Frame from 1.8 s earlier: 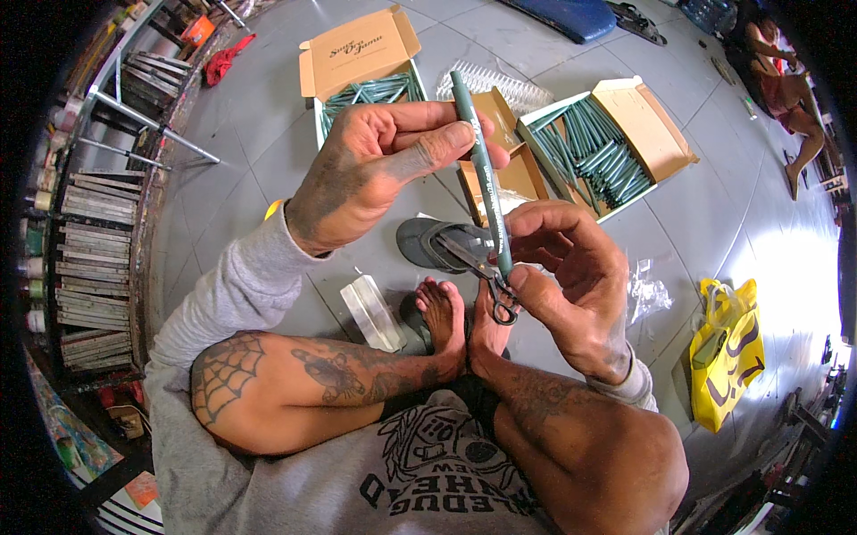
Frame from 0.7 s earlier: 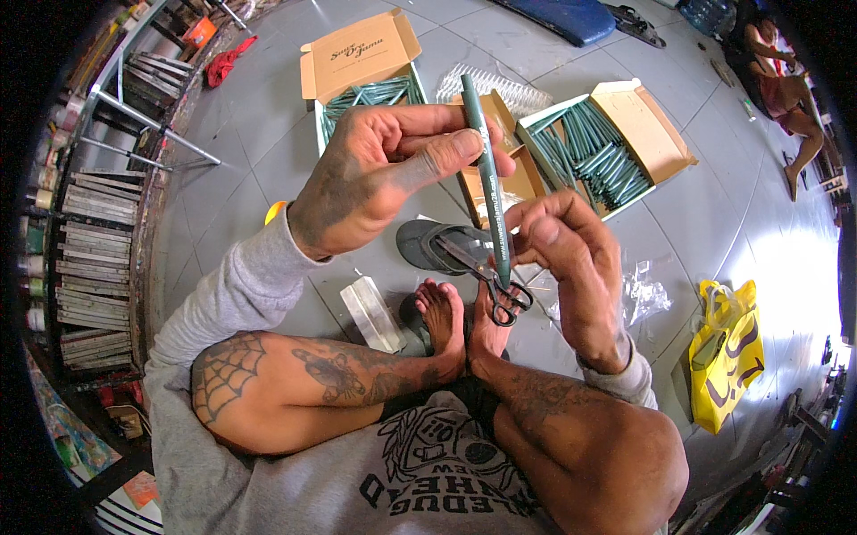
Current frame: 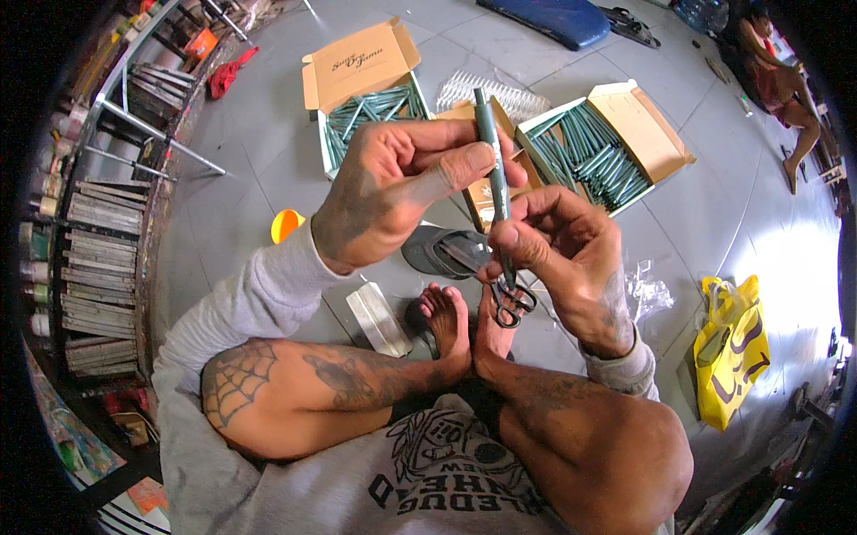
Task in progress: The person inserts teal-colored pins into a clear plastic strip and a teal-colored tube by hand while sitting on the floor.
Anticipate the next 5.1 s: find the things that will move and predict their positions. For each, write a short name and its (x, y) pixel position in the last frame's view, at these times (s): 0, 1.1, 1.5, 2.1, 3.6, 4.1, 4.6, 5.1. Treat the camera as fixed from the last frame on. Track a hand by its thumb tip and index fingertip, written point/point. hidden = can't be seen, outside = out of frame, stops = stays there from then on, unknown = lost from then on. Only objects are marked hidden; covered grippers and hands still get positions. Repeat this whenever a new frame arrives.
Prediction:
teal pen with white lettering: (498, 187) (478, 192) (482, 218) (474, 209) (476, 208) (477, 225) (460, 224) (436, 205)
left hand: (490, 156)/(509, 158) (496, 119)/(497, 153) (507, 143)/(503, 183) (502, 133)/(501, 155) (502, 128)/(502, 149) (509, 146)/(500, 168) (479, 123)/(482, 153) (444, 107)/(453, 135)
right hand: (501, 229)/(503, 217) (488, 265)/(495, 242) (468, 234)/(475, 247) (499, 234)/(502, 204) (492, 216)/(505, 206) (490, 232)/(497, 219) (478, 286)/(486, 258) (470, 327)/(471, 306)

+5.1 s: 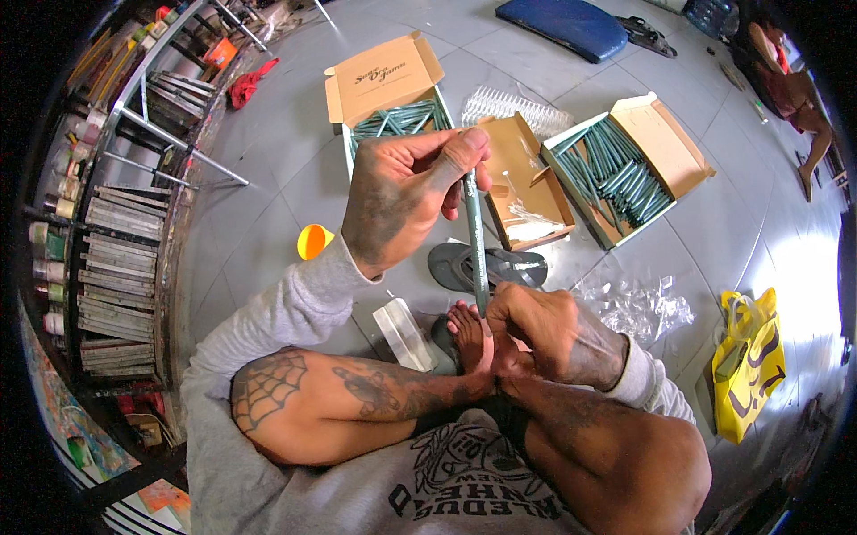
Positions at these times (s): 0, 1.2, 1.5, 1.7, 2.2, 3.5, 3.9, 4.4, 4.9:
teal pen with white lettering: (475, 233) (471, 200) hidden hidden hidden hidden hidden hidden hidden
left hand: (484, 137)/(491, 162) (452, 106)/(467, 121) (384, 115)/(382, 126) (403, 124)/(400, 130) (487, 161)/(497, 157) (553, 277)/(549, 275) (590, 323)/(592, 317) (553, 297)/(550, 296) (528, 216)/(526, 211)
right hand: (503, 349)/(504, 330) (497, 306)/(515, 321) (532, 306)/(549, 302) (575, 300)/(576, 290) (608, 315)/(623, 309) (589, 281)/(585, 275) (609, 198)/(612, 201) (544, 240)/(545, 243) (610, 278)/(612, 280)

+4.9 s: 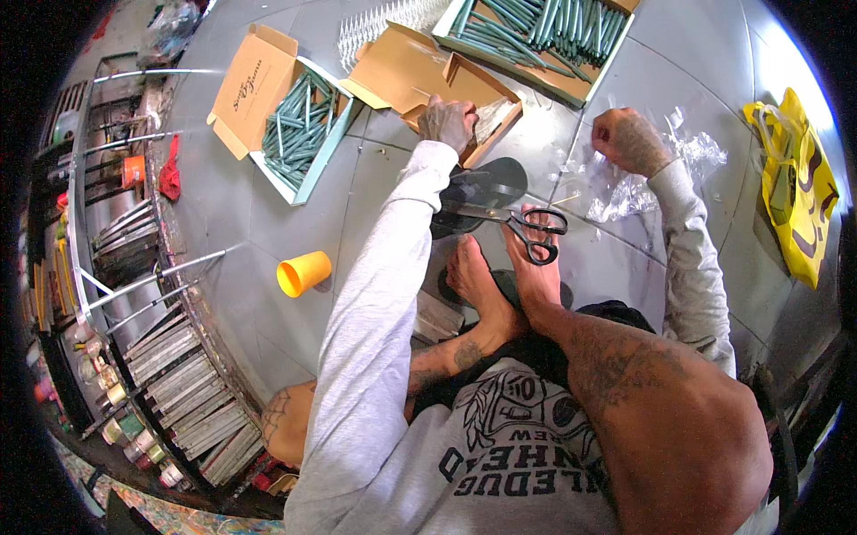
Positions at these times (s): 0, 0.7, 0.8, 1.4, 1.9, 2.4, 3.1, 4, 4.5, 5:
clear plastic sticker strip with white lettering: hidden (463, 123) (478, 131) (510, 133) (521, 117) (489, 320) (451, 357) (375, 306) (326, 272) (331, 296)
left hand: (474, 116)/(469, 111) (457, 118)/(458, 116) (472, 122)/(472, 126) (523, 147)/(517, 159) (522, 138)/(522, 152) (471, 329)/(450, 320) (410, 380)/(401, 369) (305, 304)/(288, 241) (239, 297)/(281, 258) (304, 313)/(306, 295)
right hand: (602, 140)/(606, 141) (488, 179)/(500, 174) (488, 140)/(497, 140) (509, 97)/(520, 116) (514, 99)/(524, 130) (514, 322)/(513, 309) (498, 359)/(532, 339) (426, 289)/(390, 242) (378, 288)/(380, 285) (374, 276)/(367, 262)

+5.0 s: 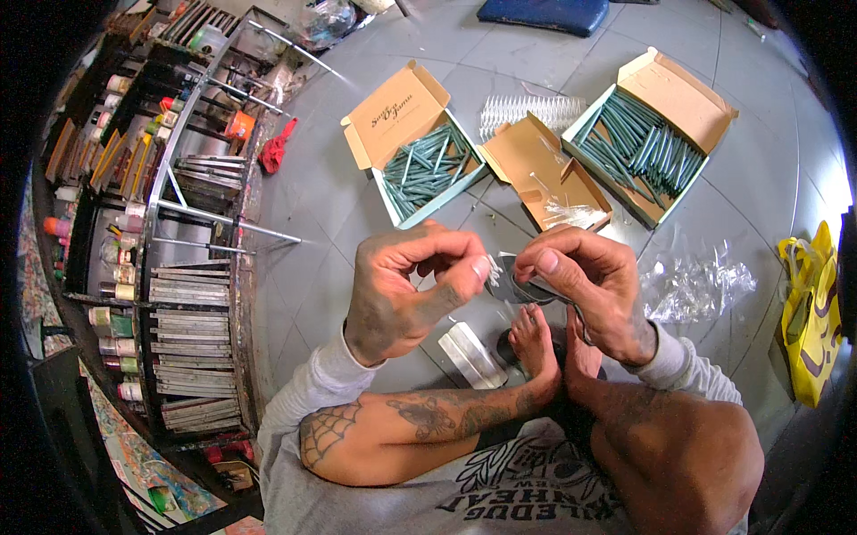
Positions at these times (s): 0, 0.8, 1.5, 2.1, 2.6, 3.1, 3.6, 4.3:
clear plastic sticker strip with white lettering: (499, 269) (522, 306) (523, 316) (519, 315) (521, 317) (535, 312) (532, 302) (531, 291)
left hand: (480, 270)/(481, 262) (504, 305)/(503, 297) (503, 318)/(502, 310) (506, 315)/(506, 305) (509, 316)/(501, 305) (507, 302)/(511, 294) (504, 290)/(507, 288) (506, 287)/(512, 276)
right hand: (539, 263)/(525, 260) (528, 298)/(527, 292) (543, 304)/(531, 304) (538, 299)/(531, 305) (544, 298)/(534, 304) (552, 286)/(541, 292) (554, 283)/(547, 291) (546, 281)/(534, 276)

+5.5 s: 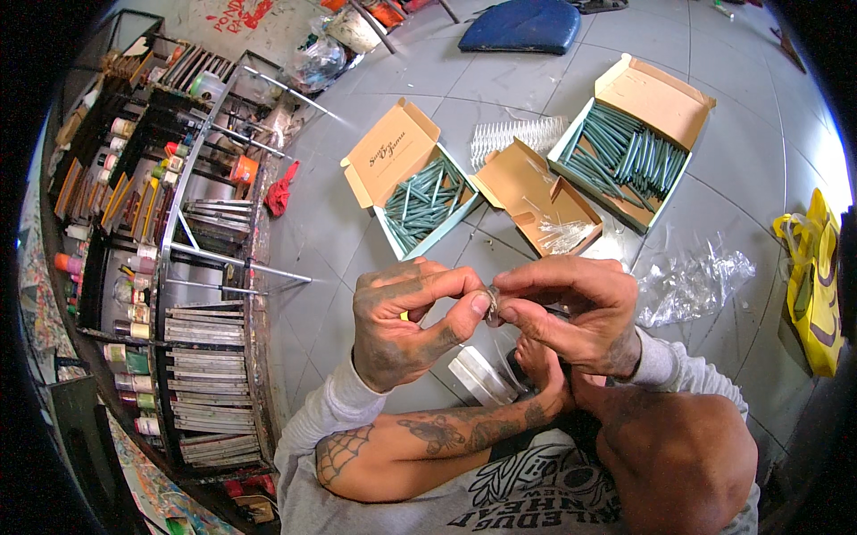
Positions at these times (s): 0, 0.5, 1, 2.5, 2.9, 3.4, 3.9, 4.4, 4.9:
clear plastic sticker strip with white lettering: (493, 306) (493, 307) (496, 307) (510, 273) (508, 275) (502, 278) (499, 285) stops
left hand: (479, 298)/(477, 299) (481, 297)/(479, 303) (483, 302)/(480, 302) (498, 301)/(495, 281) (495, 297)/(492, 279) (489, 296)/(488, 285) (485, 285)/(477, 278) (489, 296)/(483, 290) (488, 299)/(482, 290)
right hand: (512, 310)/(502, 280) (512, 311)/(501, 282) (515, 313)/(502, 284) (520, 281)/(535, 280) (511, 296)/(526, 289) (526, 322)/(519, 296) (514, 298)/(512, 289) (523, 288)/(509, 286) (523, 284)/(512, 292)

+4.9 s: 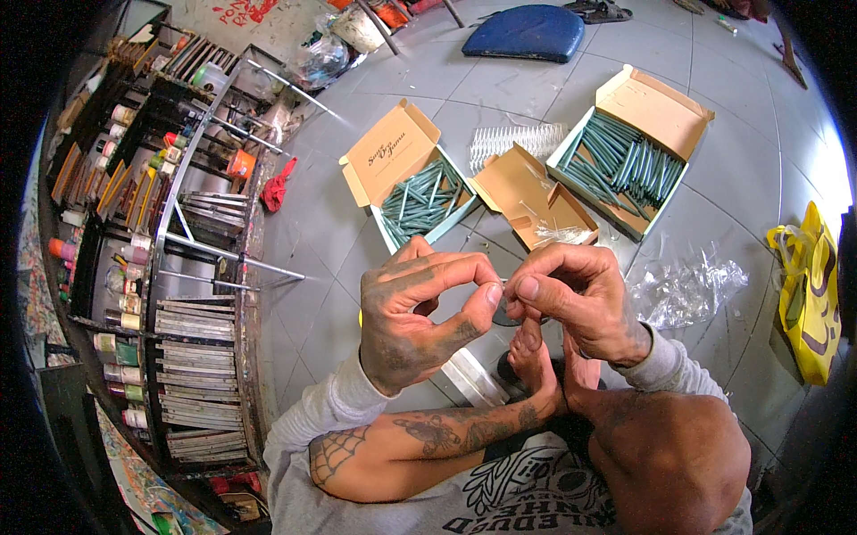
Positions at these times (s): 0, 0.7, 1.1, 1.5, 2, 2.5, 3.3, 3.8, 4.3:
clear plastic sticker strip with white lettering: (505, 285) (508, 287) (484, 273) (499, 278) (507, 282) (505, 283) (510, 285) (507, 293) (521, 310)
left hand: (490, 295)/(485, 286) (492, 290)/(491, 277) (471, 288)/(460, 275) (484, 291)/(478, 280) (491, 296)/(488, 285) (491, 299)/(490, 285) (489, 300)/(489, 278) (489, 313)/(500, 275) (496, 312)/(494, 295)
right hand: (526, 281)/(514, 289) (524, 280)/(509, 286) (507, 288)/(520, 254) (511, 284)/(523, 265) (513, 289)/(527, 270) (514, 284)/(528, 267) (515, 295)/(524, 283) (516, 299)/(523, 284) (533, 293)/(539, 279)

